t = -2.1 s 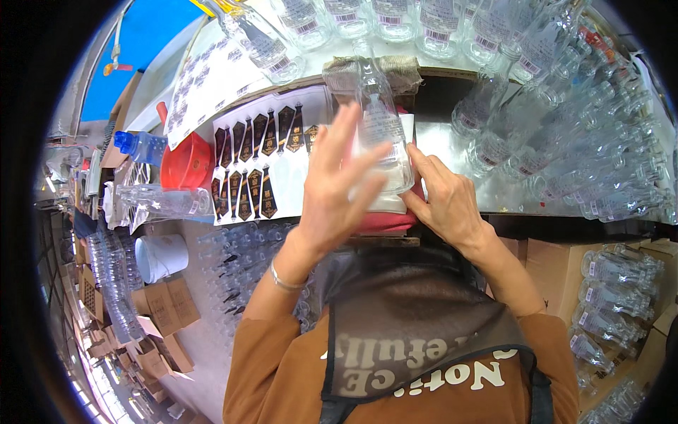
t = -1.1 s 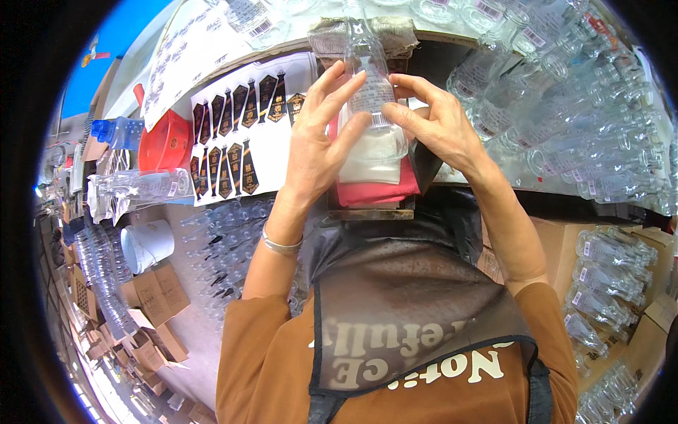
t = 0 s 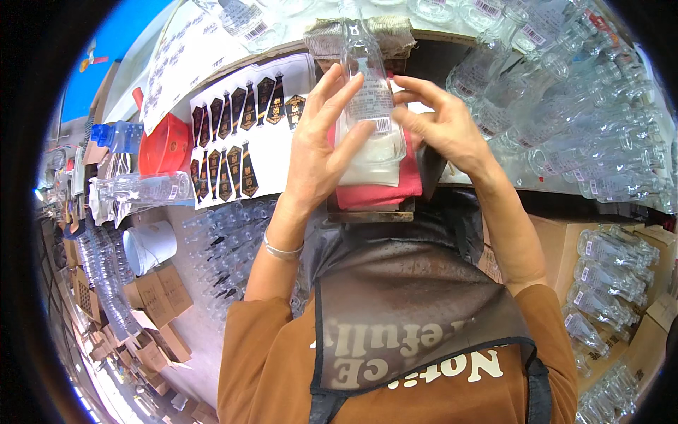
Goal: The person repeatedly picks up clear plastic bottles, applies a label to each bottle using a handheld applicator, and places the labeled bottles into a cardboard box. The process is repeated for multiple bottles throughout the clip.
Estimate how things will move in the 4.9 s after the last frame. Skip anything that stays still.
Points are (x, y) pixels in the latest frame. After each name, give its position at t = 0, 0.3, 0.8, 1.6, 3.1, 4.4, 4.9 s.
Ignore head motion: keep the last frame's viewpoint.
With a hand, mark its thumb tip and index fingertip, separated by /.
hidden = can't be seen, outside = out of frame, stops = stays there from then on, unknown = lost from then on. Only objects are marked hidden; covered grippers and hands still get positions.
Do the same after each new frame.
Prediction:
clear bottle: (371, 93) (369, 93) (368, 95) (368, 99) (367, 97) (643, 372) (612, 322)
black squeegee card: (431, 167) (426, 109) (398, 69) (371, 52) (382, 125) hidden (615, 343)
transparent barcode label: (372, 104) (372, 106) (370, 105) (369, 106) (367, 103) (640, 366) (605, 319)
left hand: (370, 126)/(363, 78) (369, 126)/(363, 79) (378, 153)/(325, 80) (381, 169)/(301, 99) (328, 137)/(289, 89) (498, 188)/(506, 134) (488, 185)/(497, 139)
right hand: (396, 108)/(398, 84) (437, 91)/(422, 85) (398, 63)/(376, 46) (380, 56)/(375, 41) (397, 132)/(381, 109) unknown

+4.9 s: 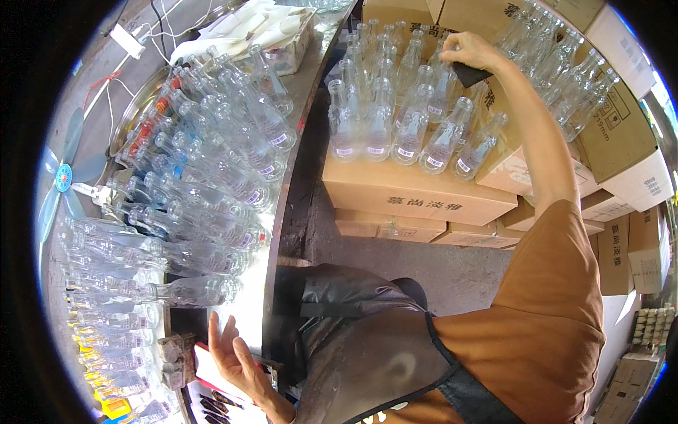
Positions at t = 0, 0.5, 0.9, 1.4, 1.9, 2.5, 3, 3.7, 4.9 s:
clear bottle: (442, 87) (433, 75) hidden hidden hidden hidden hidden hidden hidden
clear bottle: hidden hidden hidden hidden (443, 85) outside (201, 377) (207, 368) (200, 364)
black squeegee card: (471, 72) (461, 62) (462, 72) (465, 82) (454, 64) (489, 13) (195, 353) (259, 371) (267, 333)
left hand: (235, 336)/(211, 318) (238, 331)/(214, 314) (235, 332)/(212, 316) (234, 329)/(212, 313) (236, 331)/(212, 316) (244, 343)/(214, 323) (201, 397)/(191, 371) (225, 380)/(208, 377) outside
right hand: (441, 57)/(446, 52) (432, 46)/(440, 43) (443, 65)/(461, 58) (440, 78)/(460, 69) (429, 54)/(445, 49) outside (150, 359)/(144, 340) (228, 373)/(211, 355) (227, 335)/(225, 331)

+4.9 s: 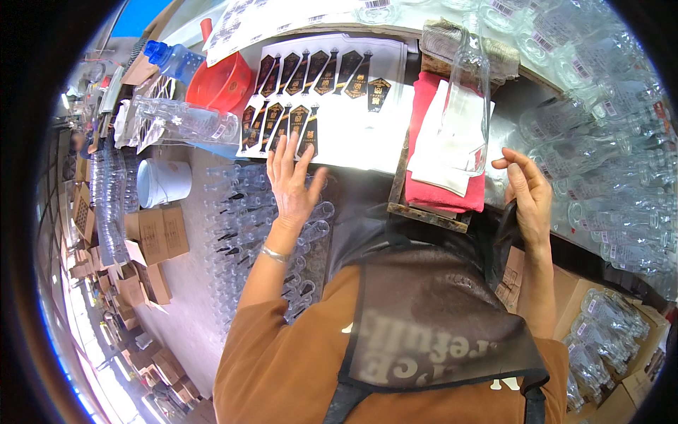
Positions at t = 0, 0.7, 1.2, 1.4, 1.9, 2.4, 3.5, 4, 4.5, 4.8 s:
black squeegee card: (506, 225) (514, 225) (484, 198) (484, 197) (482, 193) (489, 208) (504, 165) (482, 68) (506, 121) (493, 127)
black and gold tie-shaped label: (309, 135) (486, 93) (470, 118) (471, 118) (472, 117) (469, 113) (470, 112) (471, 117) (469, 115) (465, 118)
left hand: (317, 166)/(307, 146) (477, 138)/(477, 128) (467, 109)/(472, 68) (465, 110)/(475, 68) (469, 105)/(475, 64) (451, 144)/(430, 91) (454, 129)/(440, 92) (455, 136)/(438, 92) (442, 63)/(436, 66) (450, 55)/(449, 71)
right hand: (510, 166)/(503, 152) (521, 165)/(510, 153) (469, 135)/(479, 110) (473, 130)/(477, 110) (472, 129)/(476, 108) (484, 143)/(483, 119) (528, 124)/(499, 125) (490, 68)/(479, 41) (520, 93)/(502, 92) (475, 67)/(471, 88)

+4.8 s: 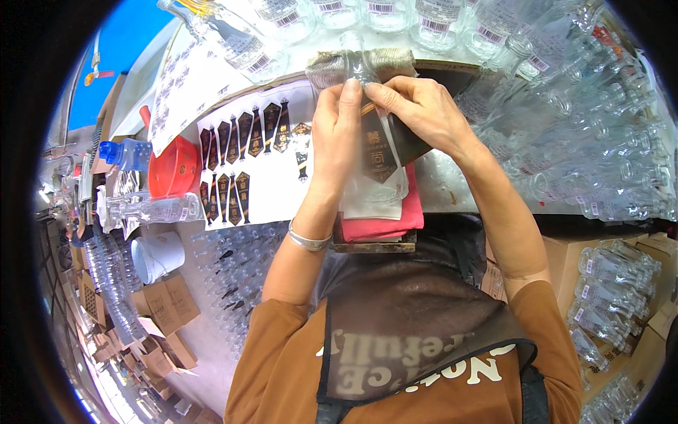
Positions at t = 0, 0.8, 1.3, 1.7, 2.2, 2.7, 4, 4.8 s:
black squeegee card: (410, 140) (428, 133) (401, 67) (377, 60) (373, 116) (405, 174) (416, 177) (365, 217)
black and gold tie-shaped label: (376, 144) (374, 141) (375, 141) (380, 142) (383, 145) (377, 137) (368, 137) (375, 127)
left hand: (345, 84)/(355, 96) (362, 74)/(360, 88) (344, 79)/(370, 86) (333, 83)/(365, 83) (321, 82)/(357, 85) (326, 90)/(349, 96) (353, 160)/(331, 126) (383, 215)/(325, 153)
right hand: (368, 89)/(380, 105) (421, 80)/(403, 99) (404, 62)/(398, 42) (382, 52)/(369, 30) (376, 114)/(353, 105) (431, 176)/(409, 171) (425, 179)/(407, 159) (378, 213)/(355, 206)

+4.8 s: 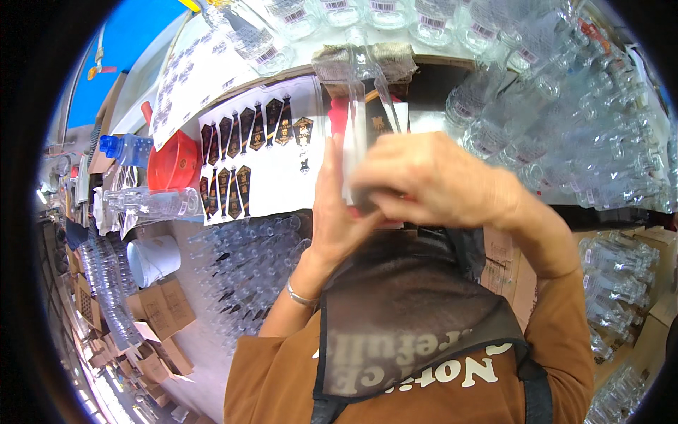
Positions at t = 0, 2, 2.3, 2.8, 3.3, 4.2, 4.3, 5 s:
black squeegee card: (371, 197) hidden hidden (456, 222) (427, 187) (417, 127) (419, 103) (383, 126)
transparent barcode label: hidden (211, 81) (220, 86) (381, 123) (379, 123) (382, 124) (382, 123) (376, 116)
left hand: (385, 202)/(329, 139) (230, 98)/(217, 82) (213, 103)/(212, 96) (397, 189)/(390, 136) (380, 148)/(369, 97) (375, 143)/(370, 98) (376, 143)/(369, 97) (391, 181)/(315, 122)
right hand: (382, 194)/(361, 185) (446, 165)/(446, 147) (448, 172)/(447, 154) (434, 178)/(430, 159) (391, 136)/(394, 116) (420, 122)/(414, 103) (425, 99)/(421, 81) (365, 153)/(357, 145)

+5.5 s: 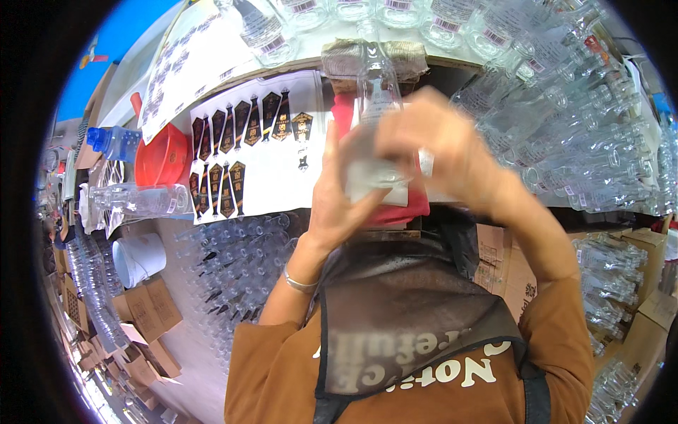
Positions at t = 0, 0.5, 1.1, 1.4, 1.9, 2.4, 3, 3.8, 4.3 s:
clear bottle: (379, 110) (382, 117) (388, 113) (387, 114) (411, 144) (595, 279) (624, 379) (621, 309) (614, 287)
black squeegee card: (362, 148) (419, 119) (418, 54) (428, 69) (473, 203) (590, 354) (612, 410) (625, 320) (610, 319)
transparent barcode label: (381, 114) (384, 127) (391, 125) (387, 127) hidden hidden (620, 376) (615, 306) hidden
left hand: (386, 191)/(331, 119) (378, 188)/(334, 123) (389, 190)/(335, 123) (351, 138)/(323, 91) (401, 158)/(371, 94) (481, 219)/(477, 130) (517, 237)/(533, 190) (513, 233)/(521, 191) (515, 236)/(523, 194)
right hand: (398, 156)/(396, 145) (431, 122)/(427, 103) (411, 92)/(402, 77) (422, 96)/(419, 79) (449, 117)/(450, 67) (599, 275)/(624, 259) unknown

